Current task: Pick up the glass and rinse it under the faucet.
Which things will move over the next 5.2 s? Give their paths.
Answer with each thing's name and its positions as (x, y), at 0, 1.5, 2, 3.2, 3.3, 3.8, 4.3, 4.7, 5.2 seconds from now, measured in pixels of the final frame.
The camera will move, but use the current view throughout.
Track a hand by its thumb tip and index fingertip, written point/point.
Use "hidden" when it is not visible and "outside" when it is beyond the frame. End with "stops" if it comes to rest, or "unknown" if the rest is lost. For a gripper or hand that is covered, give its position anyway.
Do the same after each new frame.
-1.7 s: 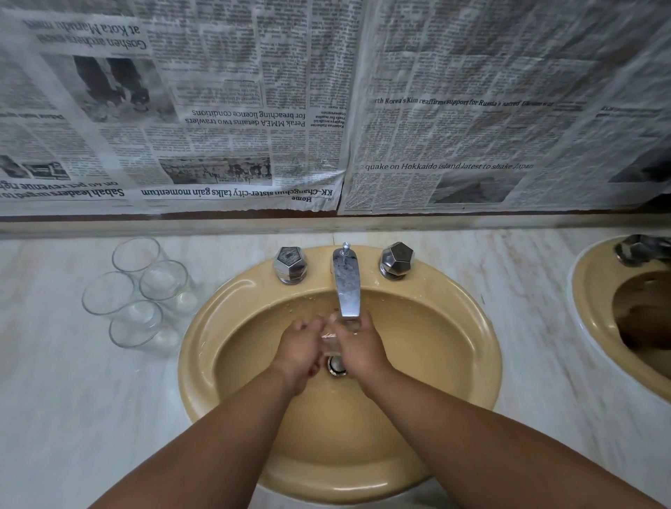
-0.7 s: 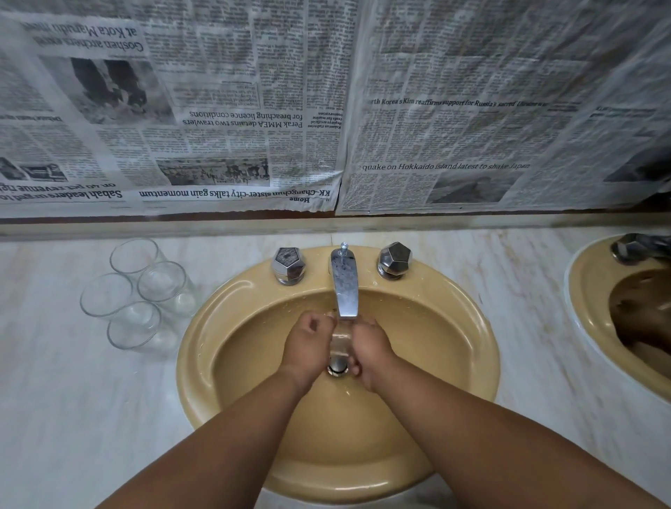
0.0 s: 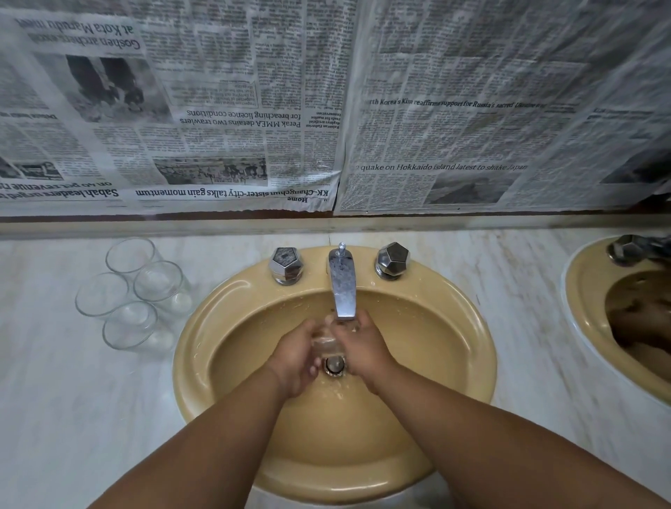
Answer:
clear drinking glass: (328, 342) (326, 349) (325, 344) (337, 341) (333, 340) (303, 343) (294, 362) (188, 339) outside
clear drinking glass: (137, 331) (137, 331) (137, 331) (137, 331) (137, 331) (137, 331) (137, 331) (143, 327) (149, 323)
left hand: (322, 323)/(325, 333) (320, 318)/(329, 333) (316, 317)/(312, 319) (333, 323)/(329, 333) (329, 331)/(318, 331) (319, 371)/(295, 332) (305, 403)/(281, 358) (186, 395)/(146, 343) outside
right hand: (330, 317)/(336, 319) (336, 361)/(307, 350) (318, 366)/(293, 341) (348, 317)/(341, 329) (343, 318)/(335, 338) (350, 358)/(339, 381) (344, 380)/(333, 394) (287, 365)/(276, 370) (91, 359)/(134, 322)

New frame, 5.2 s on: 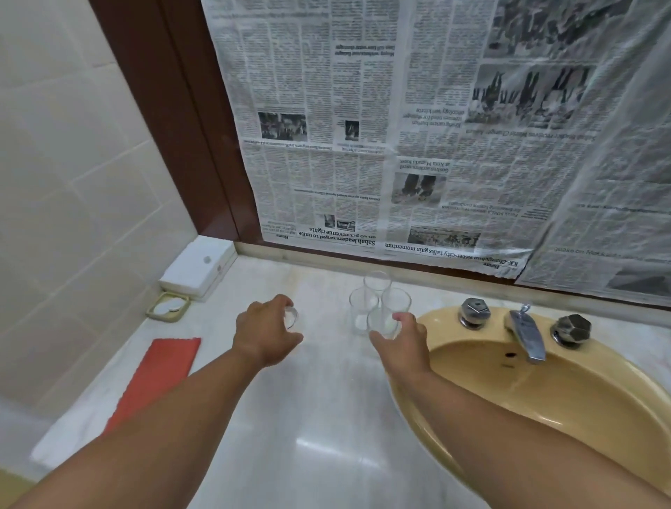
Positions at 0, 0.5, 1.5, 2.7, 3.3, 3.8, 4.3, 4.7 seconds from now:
clear drinking glass: (285, 321) (286, 336) (285, 351) stops
clear drinking glass: (384, 326) (383, 328) (499, 377) (487, 388) (490, 383) (500, 391) (511, 389) (500, 390)
left hand: (299, 333)/(289, 308) (287, 339)/(284, 317) (465, 354)/(468, 358) (491, 367)/(499, 374) (496, 363)/(510, 371) (501, 367)/(515, 377) (506, 366)/(511, 381) (497, 364)/(500, 374)
right hand: (373, 331)/(392, 318) (361, 329)/(394, 313) (492, 371)/(514, 358) (508, 392)/(491, 375) (500, 380)/(489, 384) (503, 384)/(501, 393) (510, 373)/(509, 392) (505, 363)/(498, 381)

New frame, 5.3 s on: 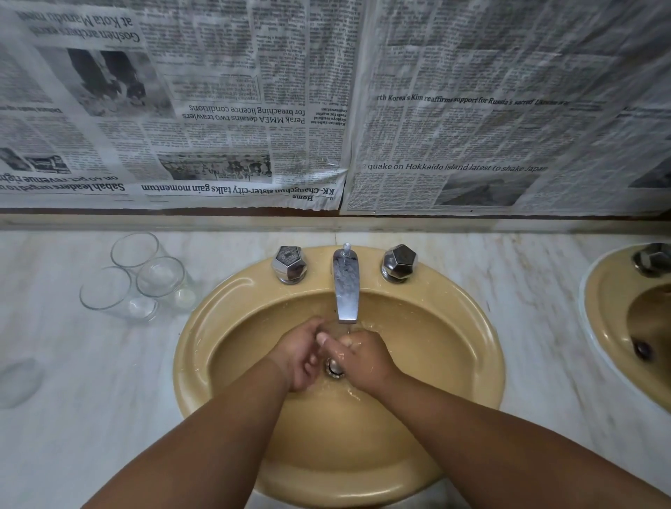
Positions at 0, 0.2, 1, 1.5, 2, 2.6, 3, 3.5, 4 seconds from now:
clear drinking glass: (335, 342) (333, 342) (351, 345) (349, 344) (334, 344) stops
left hand: (328, 317)/(328, 341) (326, 317)/(329, 340) (359, 335)/(352, 331) (338, 315)/(344, 318) (312, 312)/(339, 338) (320, 320)/(328, 340) (323, 320)/(326, 333) (324, 318)/(328, 338) (324, 316)/(323, 333)
right hand: (323, 336)/(330, 364) (323, 331)/(320, 349) (363, 328)/(346, 340) (354, 321)/(336, 340) (333, 328)/(343, 324) (318, 331)/(335, 322) (331, 320)/(342, 321) (320, 326)/(333, 316) (328, 320)/(336, 321)

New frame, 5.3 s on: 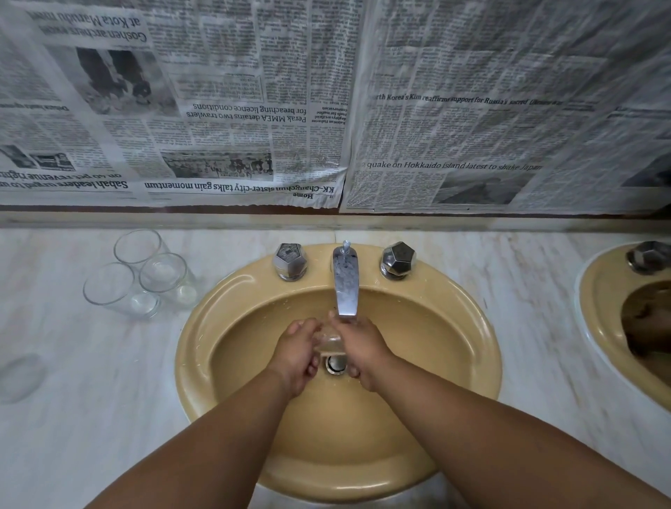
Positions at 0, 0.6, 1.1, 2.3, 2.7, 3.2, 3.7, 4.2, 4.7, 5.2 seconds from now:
clear drinking glass: (330, 339) (328, 339) (336, 336) (321, 339) (328, 335) (267, 331) (145, 349) (7, 379) outside (13, 366)
clear drinking glass: (120, 291) (120, 291) (120, 291) (120, 291) (120, 291) (120, 291) (120, 291) (120, 291) (117, 287) (114, 310)
left hand: (319, 322)/(320, 329) (321, 322)/(330, 335) (324, 319)/(326, 322) (327, 317)/(336, 328) (331, 340)/(315, 324) (281, 346)/(258, 316) (153, 362)/(125, 324) (21, 391)/(5, 346) (6, 374)/outside (23, 343)/(27, 318)
right hand: (329, 313)/(335, 323) (321, 329)/(338, 319) (346, 319)/(349, 328) (323, 327)/(316, 339) (367, 332)/(354, 352) (331, 343)/(323, 356) (252, 342)/(242, 346) (133, 319)/(123, 343) (94, 320)/(107, 297) (97, 332)/(108, 340)

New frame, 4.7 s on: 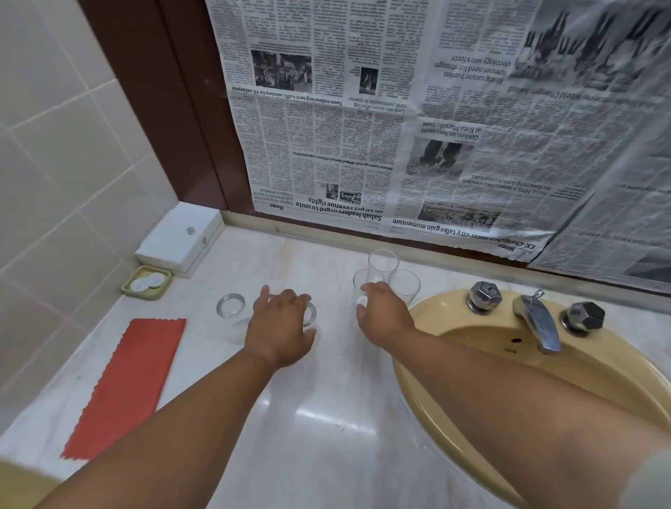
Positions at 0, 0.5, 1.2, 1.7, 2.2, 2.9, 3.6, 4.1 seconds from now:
clear drinking glass: (303, 318) (310, 323) (319, 329) stops
clear drinking glass: (366, 287) (373, 301) (531, 388) (535, 377) (507, 375) (504, 370) (533, 381) (524, 376)
left hand: (315, 325)/(308, 295) (335, 306)/(327, 292) (498, 367)/(509, 376) (507, 371)/(507, 381) (509, 360)/(530, 371) (508, 346)/(515, 362) (556, 362)/(541, 359) (536, 351)/(522, 354)
right hand: (362, 305)/(364, 291) (374, 312)/(374, 320) (534, 391)/(532, 397) (541, 378)/(542, 385) (514, 373)/(503, 375) (509, 366)/(513, 380) (543, 366)/(532, 367) (535, 358)/(522, 364)

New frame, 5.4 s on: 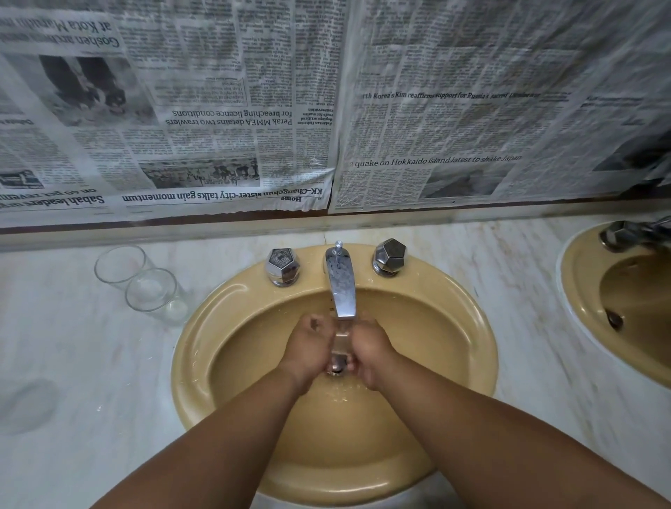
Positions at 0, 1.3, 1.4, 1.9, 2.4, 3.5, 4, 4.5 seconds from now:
clear drinking glass: (342, 341) (338, 341) (337, 342) (321, 346) (316, 341) (332, 337) (331, 335) (339, 339)
left hand: (334, 314)/(333, 324) (334, 313)/(329, 332) (328, 314)/(325, 330) (317, 327)/(323, 337) (319, 316)/(324, 331) (325, 312)/(338, 330) (323, 310)/(331, 325) (330, 316)/(330, 327)
right hand: (342, 318)/(339, 325) (333, 320)/(331, 327) (335, 317)/(336, 330) (316, 331)/(320, 359) (318, 327)/(316, 352) (329, 318)/(339, 319) (321, 312)/(336, 313) (346, 317)/(341, 327)

